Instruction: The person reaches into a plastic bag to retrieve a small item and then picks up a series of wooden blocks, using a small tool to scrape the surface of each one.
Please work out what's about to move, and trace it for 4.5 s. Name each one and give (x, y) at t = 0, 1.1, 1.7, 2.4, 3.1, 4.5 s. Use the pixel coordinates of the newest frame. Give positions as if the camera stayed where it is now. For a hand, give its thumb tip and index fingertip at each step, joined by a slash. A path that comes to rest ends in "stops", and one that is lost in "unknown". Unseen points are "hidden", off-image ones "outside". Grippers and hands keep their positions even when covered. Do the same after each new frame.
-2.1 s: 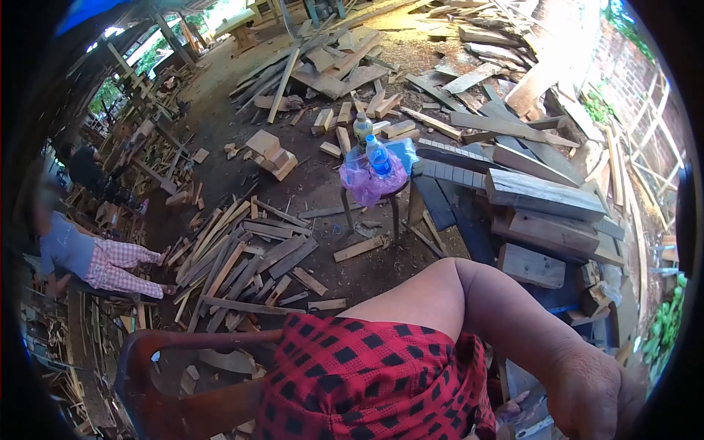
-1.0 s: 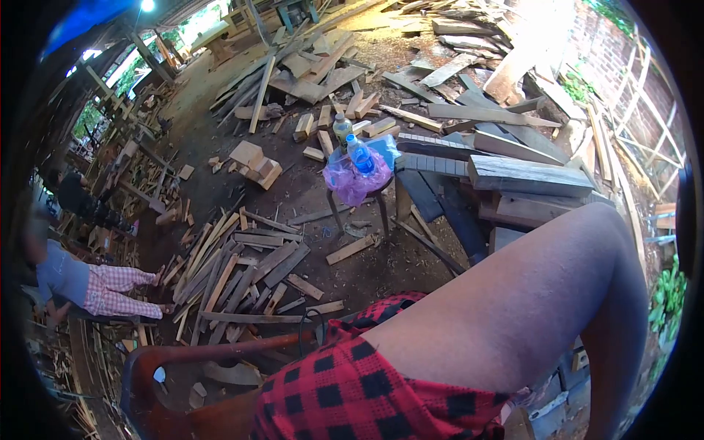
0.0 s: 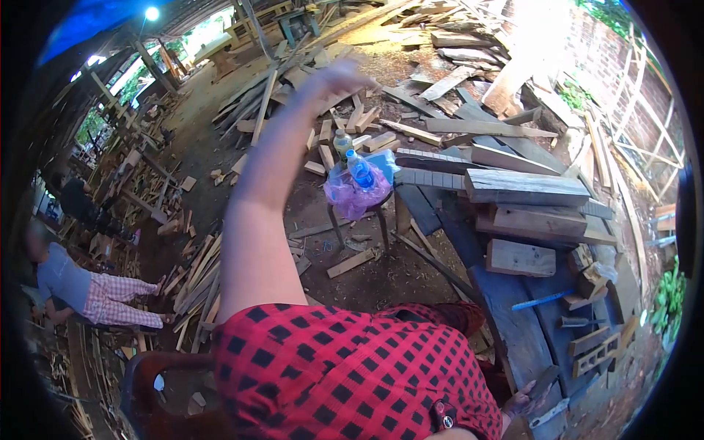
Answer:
dark folded sandpaper: (543, 382) hidden (545, 384) (545, 383) (538, 351) (537, 334)
left hand: (372, 88)/(365, 68) (422, 321)/(422, 309) (429, 319)/(431, 305) (433, 321)/(432, 305) (463, 330)/(475, 314) (531, 328)/(542, 327)

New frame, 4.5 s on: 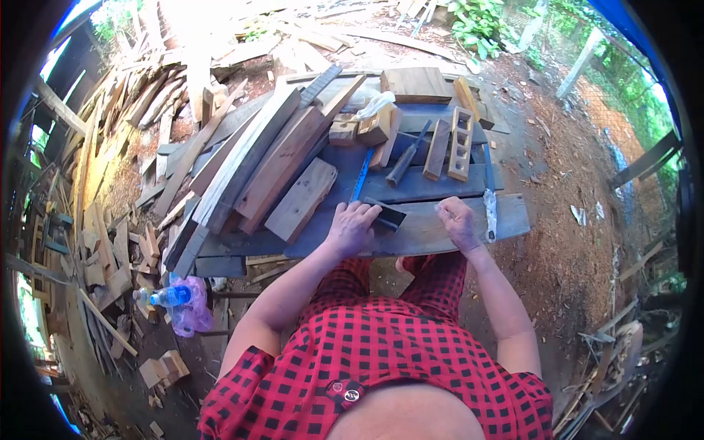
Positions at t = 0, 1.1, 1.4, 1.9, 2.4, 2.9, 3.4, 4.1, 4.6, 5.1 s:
clear whitish plastic bag: (374, 106) (374, 106) (377, 104) (371, 105) (371, 108) (371, 107) (365, 115) (363, 118) (371, 101) (366, 120)
left hand: (368, 227)/(374, 214) (377, 102)/(381, 76) (374, 113)/(375, 97) (369, 107)/(363, 101) (369, 111)/(367, 102) (369, 110)/(368, 101) (378, 92)/(377, 93) (375, 95)/(375, 96) (381, 77)/(379, 77) (380, 108)/(377, 110)
right hand: (437, 209)/(442, 212) (400, 95)/(376, 70) (402, 96)/(382, 78) (397, 85)/(392, 70) (379, 92)/(380, 92) (385, 96)/(385, 92) (387, 96)/(386, 94) (391, 104)/(393, 101) (399, 85)/(394, 84) (387, 93)/(383, 93)

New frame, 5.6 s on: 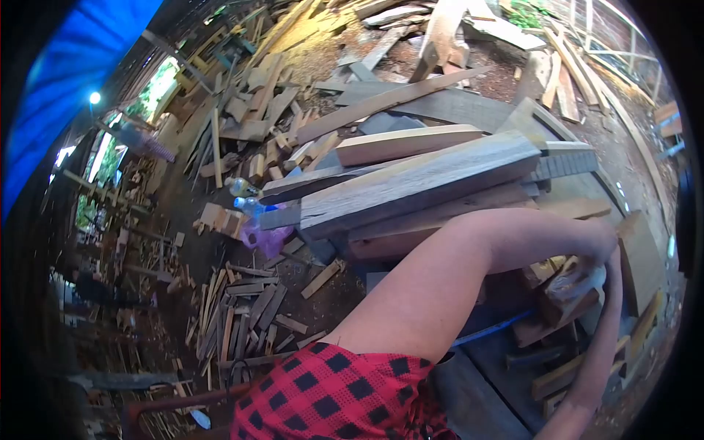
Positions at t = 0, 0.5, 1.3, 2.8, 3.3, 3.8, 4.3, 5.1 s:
clear whitish plastic bag: (576, 282) (579, 277) (592, 274) (587, 281) (595, 273) (589, 268) (579, 263) (597, 266)
left hand: (592, 261)/(593, 255) (437, 343)/(457, 330) (310, 292)/(312, 286) (302, 305)/(301, 299) (304, 307)/(303, 301) (306, 307)/(304, 301) (307, 307)/(306, 301) (311, 304)/(309, 298)
right hand: (601, 243)/(597, 239) (604, 251)/(604, 249) (601, 282)/(603, 271) (594, 271)/(592, 264) (596, 267)/(594, 261) (609, 260)/(607, 260) (612, 253)/(610, 253) (623, 276)/(620, 275)

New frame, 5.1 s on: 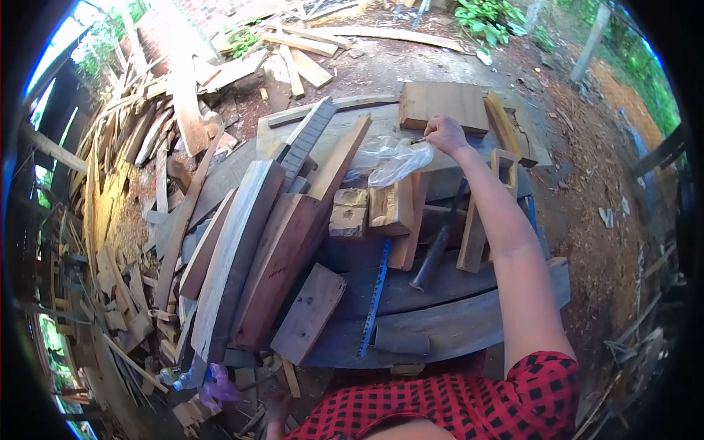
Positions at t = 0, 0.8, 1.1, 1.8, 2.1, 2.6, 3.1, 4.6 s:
clear whitish plastic bag: (393, 161) (397, 168) (393, 163) (397, 176) stops
left hand: (289, 396)/(284, 393) (293, 392)/(289, 389) (291, 399)/(289, 397) (293, 401)/(290, 398) (299, 409)/(298, 410) (304, 422)/(304, 420) (310, 417)/(307, 407) (320, 410)/(320, 402)
right hand: (430, 134)/(429, 136) (421, 141)/(422, 140) (421, 140)/(430, 139) (458, 150)/(458, 150) (533, 212)/(528, 207) (512, 312)/(509, 300) (465, 325)/(462, 321) (471, 347)/(469, 348)

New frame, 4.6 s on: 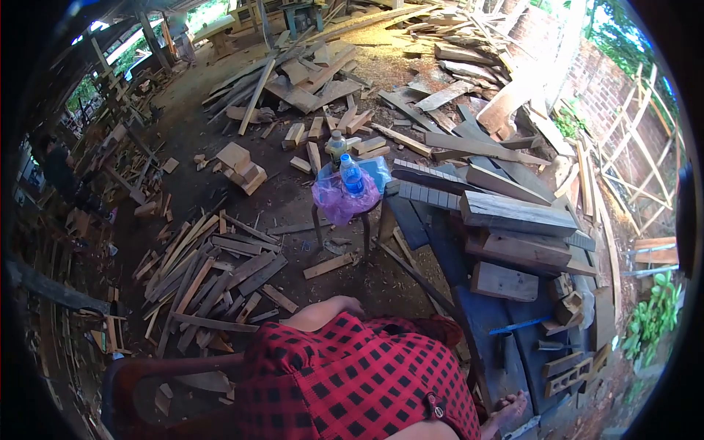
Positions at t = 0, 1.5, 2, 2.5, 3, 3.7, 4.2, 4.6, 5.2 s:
dark folded sandpaper: (504, 351) (504, 351) (504, 351) (504, 351) (514, 344) (511, 346) (513, 351) (514, 361) (514, 362)
left hand: (375, 314)/(375, 311) (423, 340)/(426, 326) (454, 348)/(458, 337) (442, 356)/(448, 344) (477, 346)/(482, 337) (501, 326)/(500, 320) (498, 325)/(502, 314) (500, 256)/(508, 227) (486, 229)/(481, 197)
right hand: (519, 397)/(511, 399) (525, 397)/(524, 394) (523, 398)/(522, 396) (517, 396)/(519, 394) (496, 361)/(513, 349) (502, 366)/(515, 356) (502, 365)/(510, 356) (507, 370)/(515, 363) (505, 369)/(515, 364)

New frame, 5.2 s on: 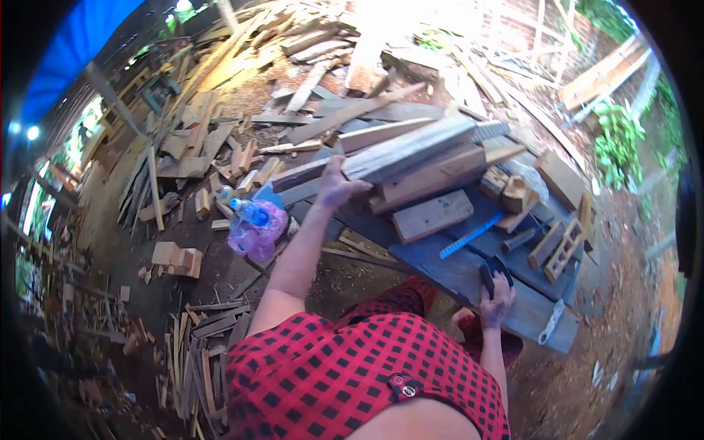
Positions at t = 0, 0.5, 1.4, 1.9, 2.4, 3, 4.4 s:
dark folded sandpaper: (494, 275) (520, 277) (509, 270) (419, 262) (541, 256) (538, 260) (418, 268)
long pale grey wooden beam: (408, 151) (415, 132) (458, 258) (477, 266) (461, 266) hidden (473, 272)
left hand: (369, 187)/(350, 162) (378, 162)/(332, 121) (409, 285)/(403, 240) (409, 293)/(404, 248) (403, 295)/(398, 252) unknown
right hand: (487, 288)/(492, 278) (510, 286)/(516, 275) (500, 285)/(504, 270) (418, 293)/(411, 269) (539, 265)/(547, 257) (531, 271)/(531, 259) (408, 296)/(406, 276)

